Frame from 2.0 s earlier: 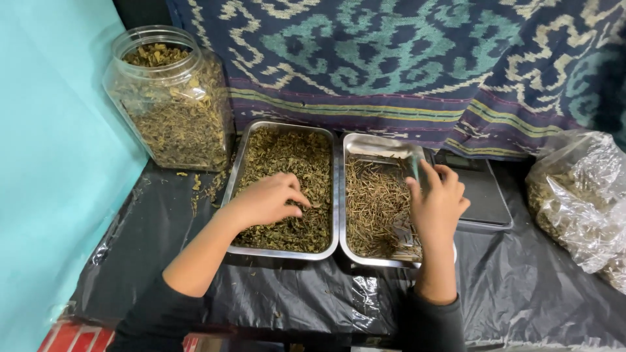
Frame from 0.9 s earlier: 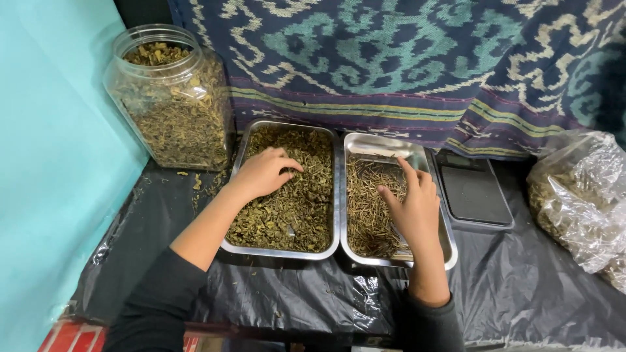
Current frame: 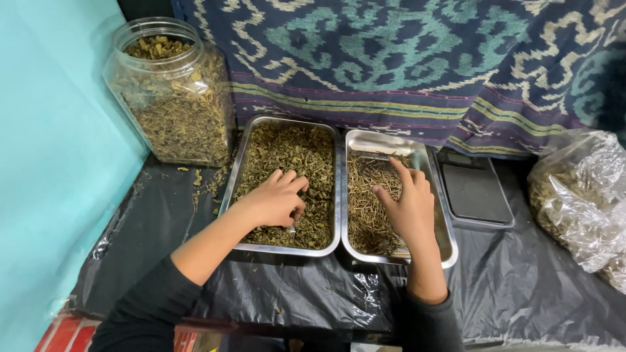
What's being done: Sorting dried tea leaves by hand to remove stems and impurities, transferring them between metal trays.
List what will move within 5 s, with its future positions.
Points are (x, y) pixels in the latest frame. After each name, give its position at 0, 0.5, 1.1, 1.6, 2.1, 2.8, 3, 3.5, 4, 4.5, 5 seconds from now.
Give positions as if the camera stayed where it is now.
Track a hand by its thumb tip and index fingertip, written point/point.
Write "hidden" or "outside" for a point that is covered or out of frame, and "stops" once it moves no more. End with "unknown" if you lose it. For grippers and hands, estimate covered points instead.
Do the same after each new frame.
small dried tea stem: hidden hidden hidden (324, 199) (337, 204) hidden hidden hidden hidden hidden hidden
left hand: (291, 221)/(288, 221) (285, 218)/(281, 217) (307, 213)/(296, 208) (320, 197)/(317, 201) (337, 200)/(342, 205) (242, 215)/(256, 201) (254, 222)/(268, 203) (289, 171)/(296, 161) (286, 205)/(284, 203) (297, 196)/(295, 198) (307, 198)/(304, 193)
right hand: (375, 189)/(392, 160) (372, 187)/(390, 159) (363, 190)/(377, 161) (353, 194)/(356, 186) (332, 209)/(333, 203) (402, 183)/(431, 153) (396, 183)/(429, 152) (397, 181)/(428, 154) (390, 182)/(415, 155) (367, 188)/(370, 173) (357, 193)/(357, 183)

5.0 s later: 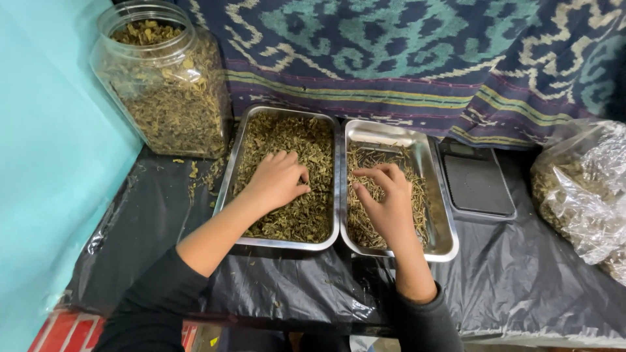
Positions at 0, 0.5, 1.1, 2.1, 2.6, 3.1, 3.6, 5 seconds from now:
small dried tea stem: hidden hidden hidden hidden (324, 189) (341, 190) hidden hidden
left hand: (305, 190)/(302, 185) (296, 185)/(291, 187) (312, 184)/(310, 182) (309, 202)/(309, 199) (319, 191)/(315, 193) (336, 190)/(334, 191) (277, 188)/(281, 188) (302, 178)/(305, 175)
right hand: (355, 186)/(355, 175) (356, 187)/(356, 175) (355, 188)/(353, 176) (373, 179)/(377, 162) (353, 185)/(353, 176) (344, 188)/(349, 188) (397, 167)/(413, 151) (361, 179)/(362, 169)

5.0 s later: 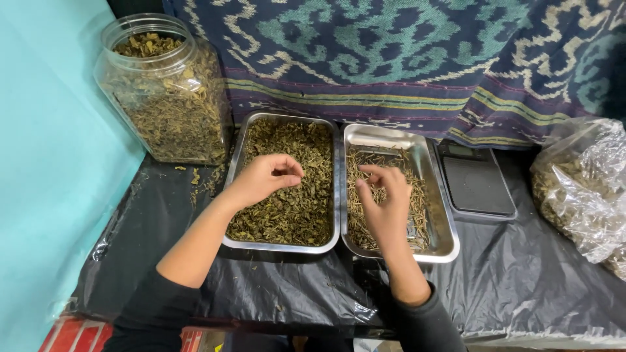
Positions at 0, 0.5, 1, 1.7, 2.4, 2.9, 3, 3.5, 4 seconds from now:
left hand: (301, 179)/(304, 176) (298, 171)/(307, 162) (313, 163)/(307, 163) (309, 170)/(304, 168) (337, 199)/(333, 195) (294, 172)/(298, 173) (292, 175)/(296, 176) (299, 177)/(296, 179) (313, 182)/(315, 183)
right hand: (359, 179)/(360, 170) (339, 191)/(338, 187) (348, 185)/(347, 182) (348, 185)/(346, 181) (334, 194)/(341, 191) (375, 187)/(383, 169) (371, 186)/(379, 168) (361, 181)/(367, 169) (356, 183)/(360, 178)

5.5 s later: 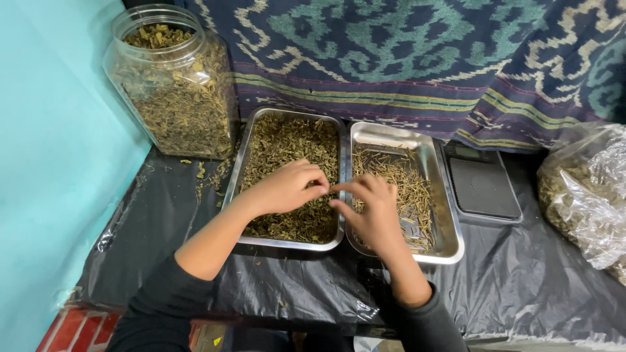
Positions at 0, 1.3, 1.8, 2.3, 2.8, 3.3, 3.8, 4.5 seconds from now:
left hand: (327, 190)/(323, 194) (318, 177)/(321, 174) (324, 175)/(327, 163) (272, 159)/(278, 151) (282, 154)/(297, 155) (273, 178)/(282, 198) (300, 192)/(309, 197) (328, 167)/(331, 160)
right hand: (335, 199)/(338, 189) (363, 184)/(364, 169) (348, 190)/(349, 190) (394, 180)/(391, 168) (386, 179)/(385, 167) (383, 180)/(380, 168) stops

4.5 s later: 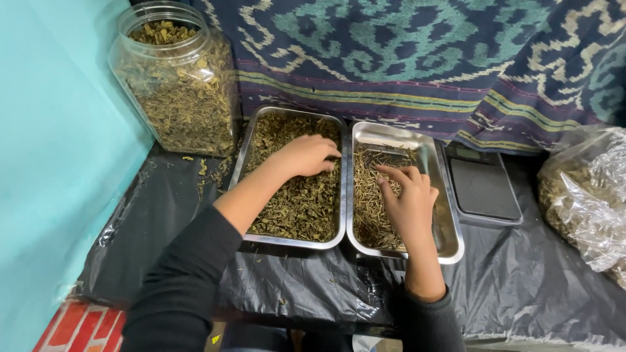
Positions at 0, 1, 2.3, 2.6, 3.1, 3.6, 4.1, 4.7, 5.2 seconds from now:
left hand: (330, 166)/(333, 160) (286, 167)/(291, 152) (294, 153)/(304, 155) (297, 188)/(300, 189) (293, 182)/(295, 185) (297, 183)/(294, 180) (276, 161)/(288, 157) (312, 180)/(323, 169) (317, 167)/(322, 158)

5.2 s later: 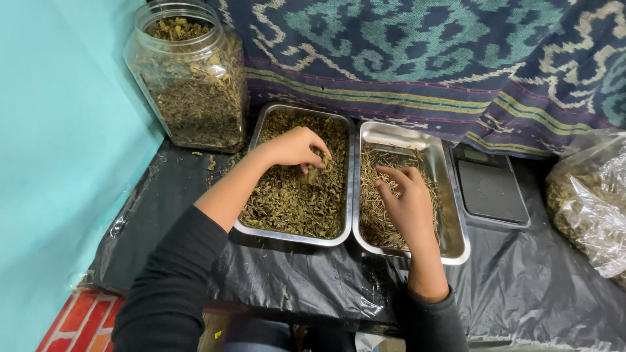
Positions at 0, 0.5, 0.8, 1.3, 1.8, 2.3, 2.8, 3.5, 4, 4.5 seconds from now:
pinch of dried tea leaves: (324, 159) (320, 156) (319, 148) (314, 148) (235, 21) hidden hidden hidden hidden hidden
small dried tea stem: hidden hidden hidden hidden hidden hidden hidden hidden (320, 192) (343, 191)
left hand: (324, 164)/(329, 155) (319, 163)/(324, 154) (318, 158)/(319, 142) (314, 157)/(314, 143) (239, 40)/(248, 40) (177, 27)/outside (291, 196)/(308, 169) (315, 193)/(307, 190) (318, 188)/(313, 192) (341, 191)/(335, 193)
right hand: (378, 182)/(378, 170) (377, 182)/(378, 170) (376, 182)/(377, 171) (376, 182)/(377, 170) (375, 183)/(376, 169) (374, 183)/(375, 169) (373, 184)/(373, 172) (372, 184)/(373, 172) (371, 184)/(371, 172) (345, 195)/(344, 191)

